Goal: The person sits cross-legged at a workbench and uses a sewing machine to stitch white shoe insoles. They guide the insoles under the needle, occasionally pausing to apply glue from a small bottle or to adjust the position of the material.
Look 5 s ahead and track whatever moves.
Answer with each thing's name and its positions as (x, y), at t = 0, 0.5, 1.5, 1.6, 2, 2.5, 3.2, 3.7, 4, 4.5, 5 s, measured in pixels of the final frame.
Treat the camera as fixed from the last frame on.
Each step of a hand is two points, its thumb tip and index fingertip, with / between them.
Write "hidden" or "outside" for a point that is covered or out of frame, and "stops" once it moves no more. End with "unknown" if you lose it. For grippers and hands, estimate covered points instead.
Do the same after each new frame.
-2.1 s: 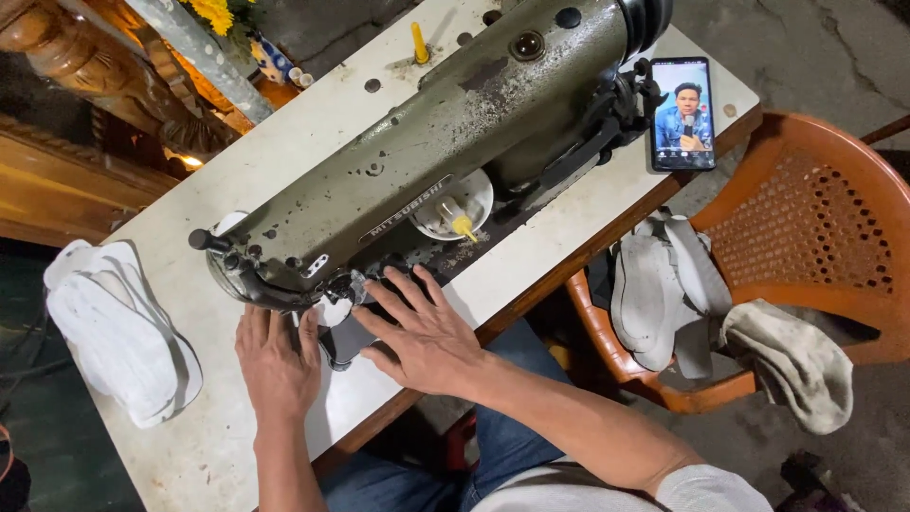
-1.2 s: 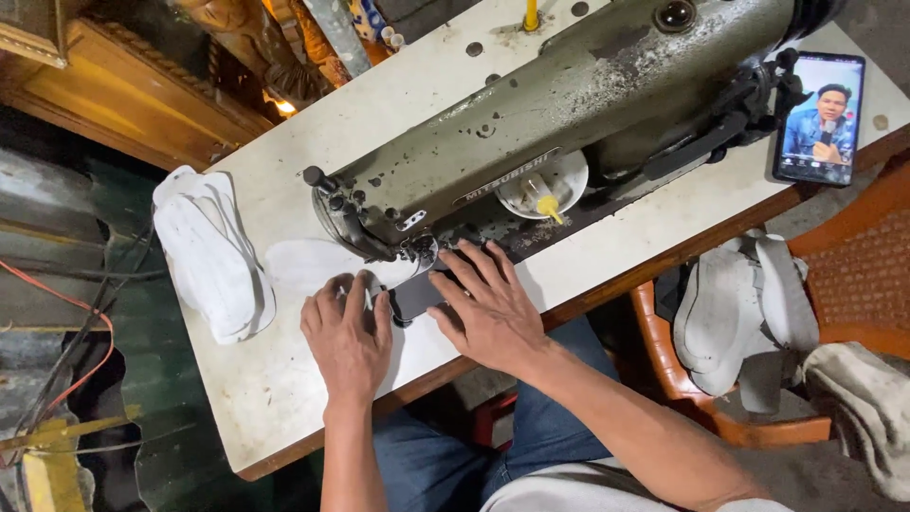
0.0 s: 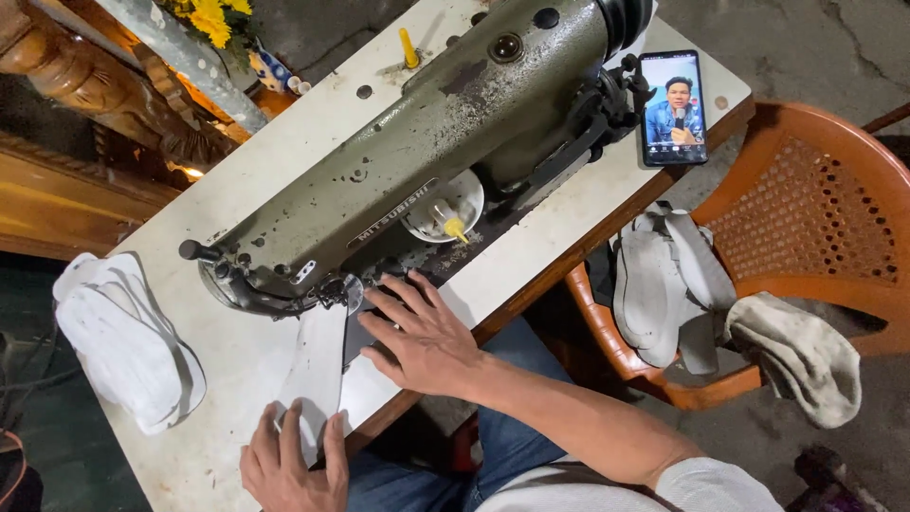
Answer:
white shoe insole: (316, 373) (334, 380) (351, 367) (350, 367) (347, 360) (345, 357) (341, 347) (339, 342) (336, 340) (334, 334) (332, 331)
left hand: (337, 413)/(296, 407) (371, 439)/(336, 427) (393, 449)/(377, 431) (391, 447)/(378, 431) (387, 443)/(372, 423) (382, 437)/(361, 410) (371, 427)/(356, 404) (370, 423)/(353, 399) (365, 421)/(350, 397) (360, 412)/(344, 391) (351, 400)/(339, 385)

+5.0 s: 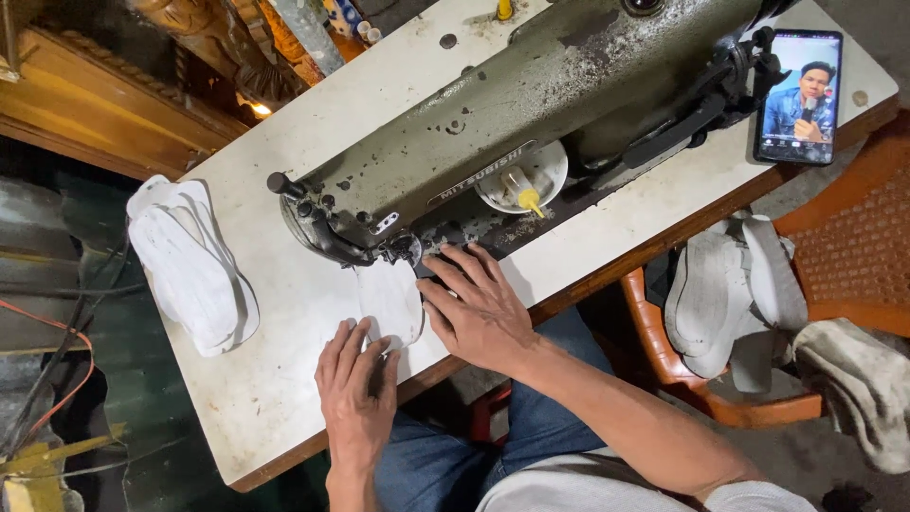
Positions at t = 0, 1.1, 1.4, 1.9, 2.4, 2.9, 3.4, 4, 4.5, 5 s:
white shoe insole: (385, 286) (382, 283) (380, 282) (381, 286) (383, 283) (382, 283) (387, 279) (378, 274) (320, 259) (309, 297)
off-white shoe insole: hidden hidden hidden hidden hidden hidden (710, 283) (709, 289) (695, 318) (487, 342)
left hand: (396, 357)/(386, 340) (390, 341)/(381, 322) (392, 338)/(381, 317) (359, 279)/(355, 268) (364, 270)/(358, 251) (366, 269)/(360, 258) (362, 264)/(368, 251) (356, 272)/(339, 251) (352, 279)/(326, 258) (342, 310)/(313, 297)
right hand: (426, 304)/(418, 282) (427, 303)/(417, 286) (427, 304)/(418, 286) (421, 306)/(417, 287) (416, 312)/(411, 285) (614, 345)/(618, 316) (690, 311)/(723, 299) (694, 308)/(721, 310) (651, 358)/(689, 347) (496, 375)/(498, 339)

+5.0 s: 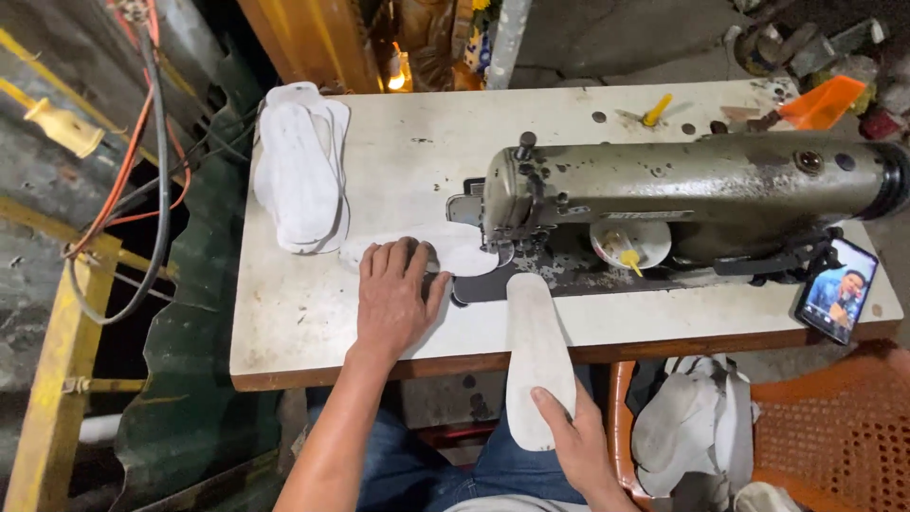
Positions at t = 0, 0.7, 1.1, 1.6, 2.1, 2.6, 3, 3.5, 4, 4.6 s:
white shoe insole: (424, 246) (443, 276) (463, 307) (484, 310) (487, 305) (488, 301) (488, 297) (489, 292) (490, 287) (490, 282)
off-white shoe insole: (537, 361) (556, 358) (563, 354) (573, 359) (568, 362) (553, 373) (541, 380) (541, 383) (541, 390) (538, 401)
left hand: (446, 271)/(425, 248) (440, 325)/(424, 300) (475, 395)/(462, 362) (487, 397)/(486, 369) (493, 390)/(488, 350) (479, 379)/(490, 343) (480, 373)/(489, 344) (495, 373)/(489, 340) (495, 371)/(489, 339) (492, 364)/(496, 341)
right hand: (540, 391)/(542, 365) (563, 391)/(558, 368) (572, 389)/(566, 367) (580, 391)/(572, 374) (577, 394)/(569, 375) (566, 405)/(555, 385) (553, 416)/(543, 390) (555, 416)/(541, 396) (563, 414)/(545, 405) (554, 425)/(541, 416)

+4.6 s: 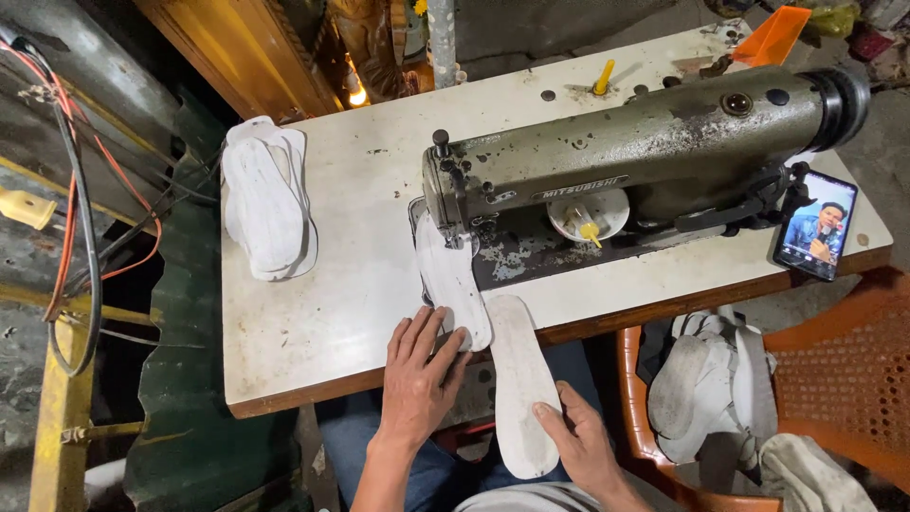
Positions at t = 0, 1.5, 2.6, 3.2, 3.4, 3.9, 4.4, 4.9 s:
white shoe insole: (449, 276) (446, 268) (443, 259) (435, 244) (421, 245) (407, 243) (422, 231) (430, 231)
off-white shoe insole: (522, 384) (493, 413) (474, 366) (466, 352) (462, 347) (456, 360) (458, 340) (464, 343)
left hand: (464, 355)/(463, 332) (437, 347)/(459, 326) (442, 355)/(467, 324) (445, 350)/(459, 323) (445, 357)/(447, 322) (434, 361)/(438, 325) (437, 330)/(451, 308) (442, 332)/(458, 310)
right hand: (539, 405)/(528, 398) (510, 422)/(497, 403) (502, 331)/(496, 310) (474, 303)/(466, 289) (465, 299)/(463, 292) (461, 301)/(459, 298) (468, 298)/(457, 292) (475, 297)/(462, 287)

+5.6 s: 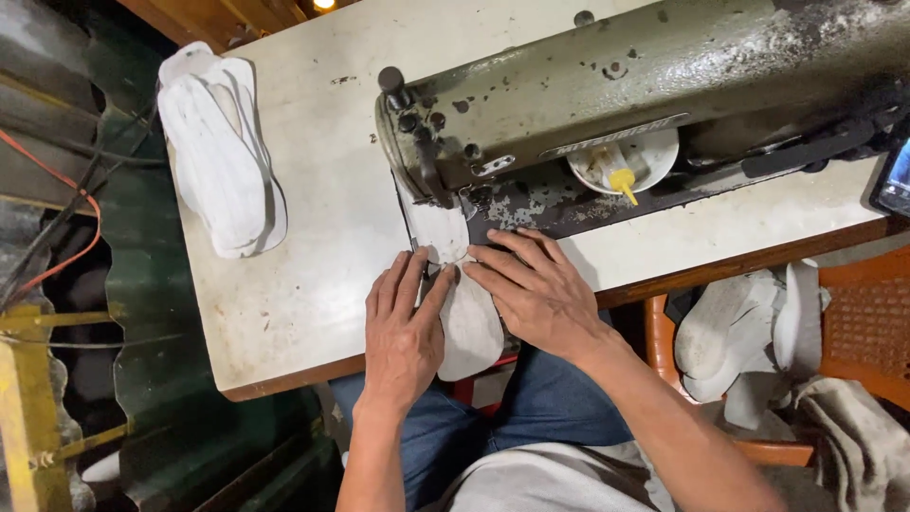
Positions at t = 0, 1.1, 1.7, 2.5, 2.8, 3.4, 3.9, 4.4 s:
white shoe insole: (434, 216) (444, 213) (434, 215) (389, 144) (386, 142) (385, 140) (377, 120) (376, 99)
off-white shoe insole: (468, 321) (484, 325) (471, 319) (458, 313) (454, 311) (454, 308) (453, 298) (454, 286)
left hand: (431, 301)/(453, 268) (453, 288)/(445, 249) (446, 273)/(440, 239) (437, 275)/(423, 240) (438, 278)/(422, 243) (438, 281)/(423, 248) (395, 216)/(395, 177) (406, 180)/(391, 152)
right hand: (486, 279)/(465, 270) (476, 302)/(470, 272) (470, 303)/(456, 258) (460, 296)/(454, 258) (457, 301)/(459, 266) (458, 300)/(462, 263) (461, 296)/(465, 262) (461, 292)/(463, 258)

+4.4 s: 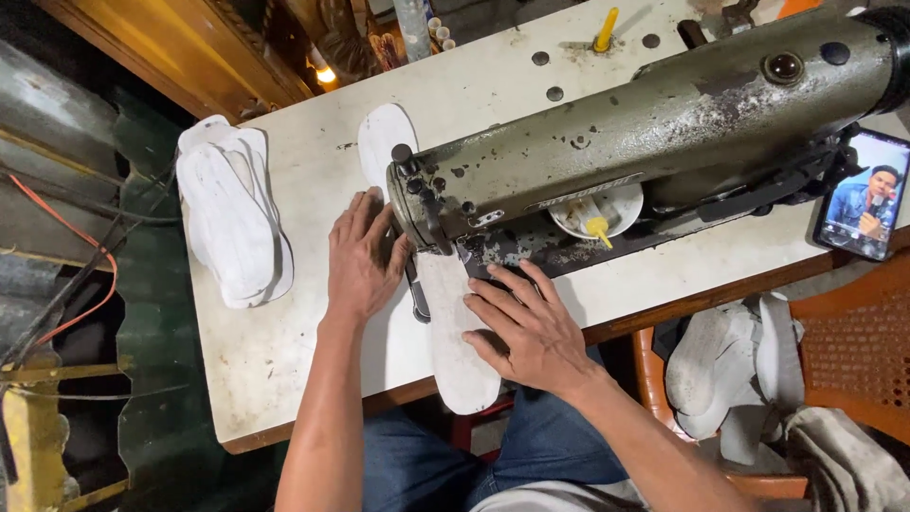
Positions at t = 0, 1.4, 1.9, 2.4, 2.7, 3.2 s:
white shoe insole: (381, 164) (277, 198) stops
black sewing machine handwheel: (892, 57) (892, 57) (892, 57) (876, 61) (856, 64) (884, 63)
left hand: (409, 233)/(393, 208) (275, 244)/(215, 238) (496, 386)/(459, 322) (482, 375)/(450, 328) (484, 372)/(454, 321) (481, 374)/(448, 320)
right hand: (464, 333)/(464, 301) (463, 336)/(467, 306) (495, 341)/(491, 309) outside outside outside

